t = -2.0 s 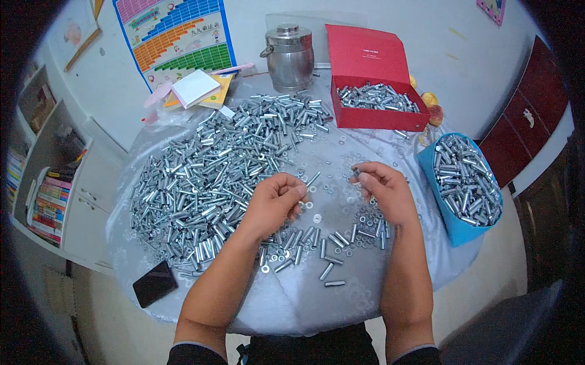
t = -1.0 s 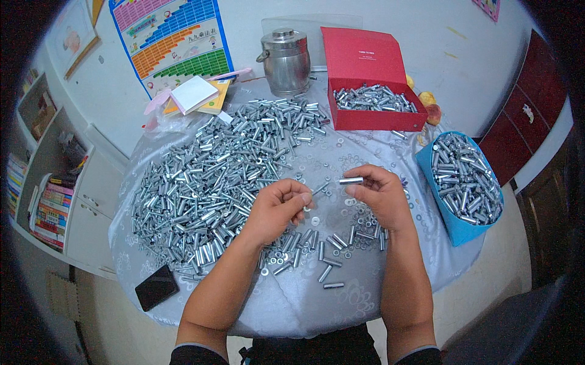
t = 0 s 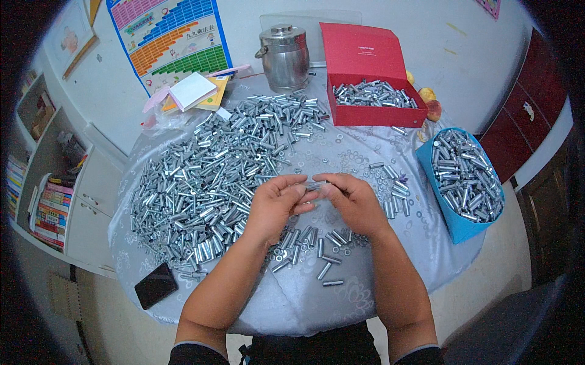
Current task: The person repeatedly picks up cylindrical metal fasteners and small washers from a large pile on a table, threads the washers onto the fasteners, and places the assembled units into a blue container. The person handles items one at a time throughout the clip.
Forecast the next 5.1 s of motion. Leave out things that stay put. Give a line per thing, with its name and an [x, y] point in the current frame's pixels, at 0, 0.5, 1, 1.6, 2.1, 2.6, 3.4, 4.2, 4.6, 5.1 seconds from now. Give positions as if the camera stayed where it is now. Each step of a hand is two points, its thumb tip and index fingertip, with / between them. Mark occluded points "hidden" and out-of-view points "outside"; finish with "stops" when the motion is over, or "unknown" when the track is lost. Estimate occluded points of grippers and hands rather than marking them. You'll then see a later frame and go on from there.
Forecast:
steel threaded bolt: [308, 187] [316, 185] [319, 188] [318, 189] [318, 184] [321, 187] [321, 189] [318, 190] [311, 184] [309, 182]
small metal washer: hidden [345, 202] [338, 184] [328, 187] hidden hidden hidden hidden hidden hidden
left hand: [302, 188]/[308, 182] [303, 188]/[308, 186] [304, 189]/[311, 188] [304, 188]/[312, 190] [301, 186]/[309, 188] [303, 188]/[311, 191] [305, 190]/[313, 193] [303, 190]/[311, 195] [295, 184]/[302, 189] [291, 183]/[299, 187]
right hand: [327, 188]/[320, 179] [346, 210]/[349, 203] [341, 184]/[341, 183] [334, 185]/[332, 184] [355, 205]/[356, 199] [345, 189]/[346, 188] [338, 184]/[335, 185] [332, 188]/[331, 187] [331, 181]/[335, 182] [329, 190]/[332, 183]

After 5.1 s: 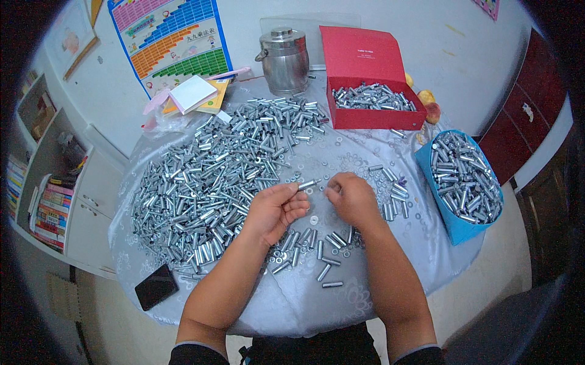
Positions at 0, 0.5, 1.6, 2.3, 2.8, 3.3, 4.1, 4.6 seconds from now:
steel threaded bolt: [309, 184] [313, 186] [319, 188] [316, 187] [317, 187] [317, 187] [317, 185] [320, 190]
shiny metal sleeve: [306, 185] [310, 187] [316, 188] [315, 187] [316, 187] [315, 187] [315, 185] [318, 190]
left hand: [291, 186]/[299, 189] [296, 187]/[304, 187] [303, 187]/[310, 187] [300, 186]/[308, 186] [300, 185]/[309, 184] [300, 185]/[309, 184] [300, 185]/[308, 183] [304, 188]/[310, 184]
right hand: [328, 192]/[332, 185] [328, 189]/[326, 180] [335, 177]/[333, 196] [330, 181]/[330, 195] [331, 180]/[330, 190] [330, 183]/[331, 194] [326, 188]/[328, 187] [331, 182]/[332, 187]

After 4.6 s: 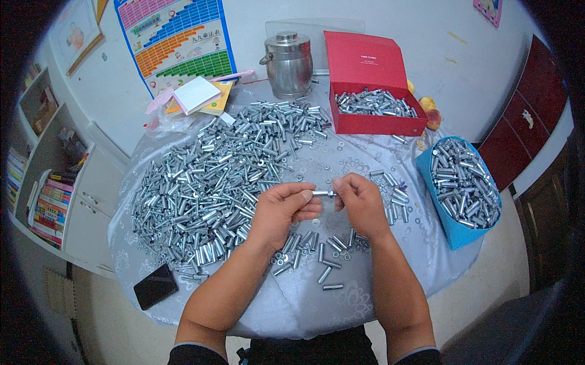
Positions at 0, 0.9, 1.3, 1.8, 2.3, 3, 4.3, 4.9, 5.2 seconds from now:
steel threaded bolt: [322, 193] [320, 190] [346, 202] [412, 223] [451, 221] hidden hidden hidden hidden
shiny metal sleeve: [320, 193] [319, 190] [345, 202] [411, 223] [450, 221] hidden hidden hidden hidden
small steel hex nut: [333, 193] [330, 190] [358, 203] [420, 227] [458, 226] hidden hidden hidden hidden
left hand: [306, 192]/[312, 187] [306, 191]/[311, 184] [333, 203]/[337, 195] [404, 219]/[406, 213] [440, 214]/[440, 212] [439, 215]/[439, 210] [382, 200]/[384, 195] [371, 216]/[374, 208] [373, 224]/[380, 210]
right hand: [333, 185]/[333, 191] [331, 190]/[332, 187] [358, 211]/[359, 200] [417, 232]/[420, 224] [457, 233]/[460, 226] [466, 210]/[469, 203] [412, 216]/[416, 212] [409, 218]/[414, 210] [407, 220]/[411, 213]

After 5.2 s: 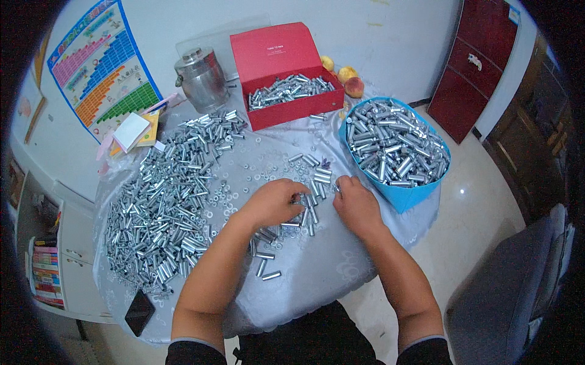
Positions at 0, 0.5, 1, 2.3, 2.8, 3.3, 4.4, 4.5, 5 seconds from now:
assembled expansion bolt: [337, 187] [303, 154] [281, 97] hidden hidden hidden hidden hidden hidden
steel threaded bolt: hidden hidden hidden hidden hidden [214, 228] [212, 211] [212, 211] [226, 209]
shiny metal sleeve: hidden hidden hidden hidden [246, 235] [240, 222] [231, 215] [231, 214] [231, 209]
left hand: [300, 208]/[306, 193] [295, 163]/[296, 147] [259, 116]/[260, 111] [208, 216]/[211, 208] [197, 221]/[198, 216] [214, 233]/[211, 234] [202, 210]/[201, 204] [202, 210]/[200, 204] [225, 214]/[227, 207]
right hand: [342, 195]/[345, 187] [300, 159]/[300, 149] [277, 103]/[282, 91] [246, 225]/[243, 217] [250, 239]/[249, 230] [244, 228]/[244, 219] [235, 220]/[235, 211] [235, 220]/[235, 211] [238, 210]/[240, 206]

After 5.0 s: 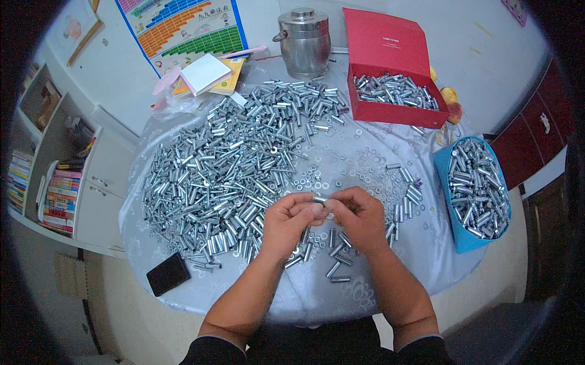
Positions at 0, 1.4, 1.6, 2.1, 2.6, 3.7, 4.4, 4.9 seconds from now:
steel threaded bolt: [315, 200] [315, 195] [319, 198] [318, 196] [296, 184] [313, 194] [317, 197] [317, 197]
shiny metal sleeve: [321, 201] [312, 195] [316, 198] [316, 196] [293, 185] [311, 194] [315, 197] [315, 197]
small steel hex nut: hidden hidden hidden hidden [334, 186] [326, 192] [328, 196] [330, 197]
left hand: [314, 206]/[315, 196] [301, 198]/[305, 193] [303, 199]/[307, 195] [300, 198]/[306, 196] [281, 189]/[287, 187] [299, 198]/[302, 193] [302, 200]/[305, 195] unknown
right hand: [330, 205]/[331, 201] [340, 194]/[338, 192] [337, 195]/[335, 192] [339, 193]/[337, 187] [338, 191]/[341, 183] [330, 197]/[328, 192] [331, 196]/[331, 200] [334, 194]/[332, 200]

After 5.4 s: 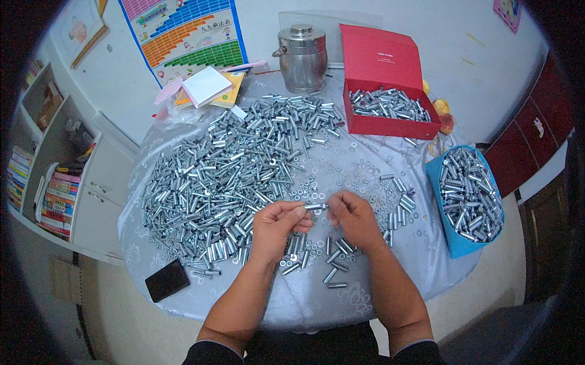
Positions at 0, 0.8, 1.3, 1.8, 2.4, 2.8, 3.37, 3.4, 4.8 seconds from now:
steel threaded bolt: [314, 207] [312, 207] [323, 201] [367, 156] hidden hidden hidden hidden hidden
shiny metal sleeve: [313, 207] [311, 207] [322, 201] [367, 156] hidden hidden hidden hidden hidden
small steel hex nut: [324, 206] [322, 207] [335, 201] [375, 157] hidden hidden hidden hidden hidden
left hand: [301, 210]/[303, 205] [304, 214]/[305, 204] [312, 206]/[314, 197] [356, 157]/[358, 154] [332, 116]/[337, 117] [292, 179]/[297, 176] [271, 187]/[271, 181] [269, 186]/[270, 179] [287, 191]/[286, 178]
right hand: [330, 205]/[328, 210] [326, 208]/[323, 204] [336, 204]/[332, 201] [381, 157]/[374, 154] [382, 143]/[378, 138] [345, 183]/[347, 175] [336, 198]/[343, 193] [336, 198]/[343, 193] [310, 250]/[301, 238]

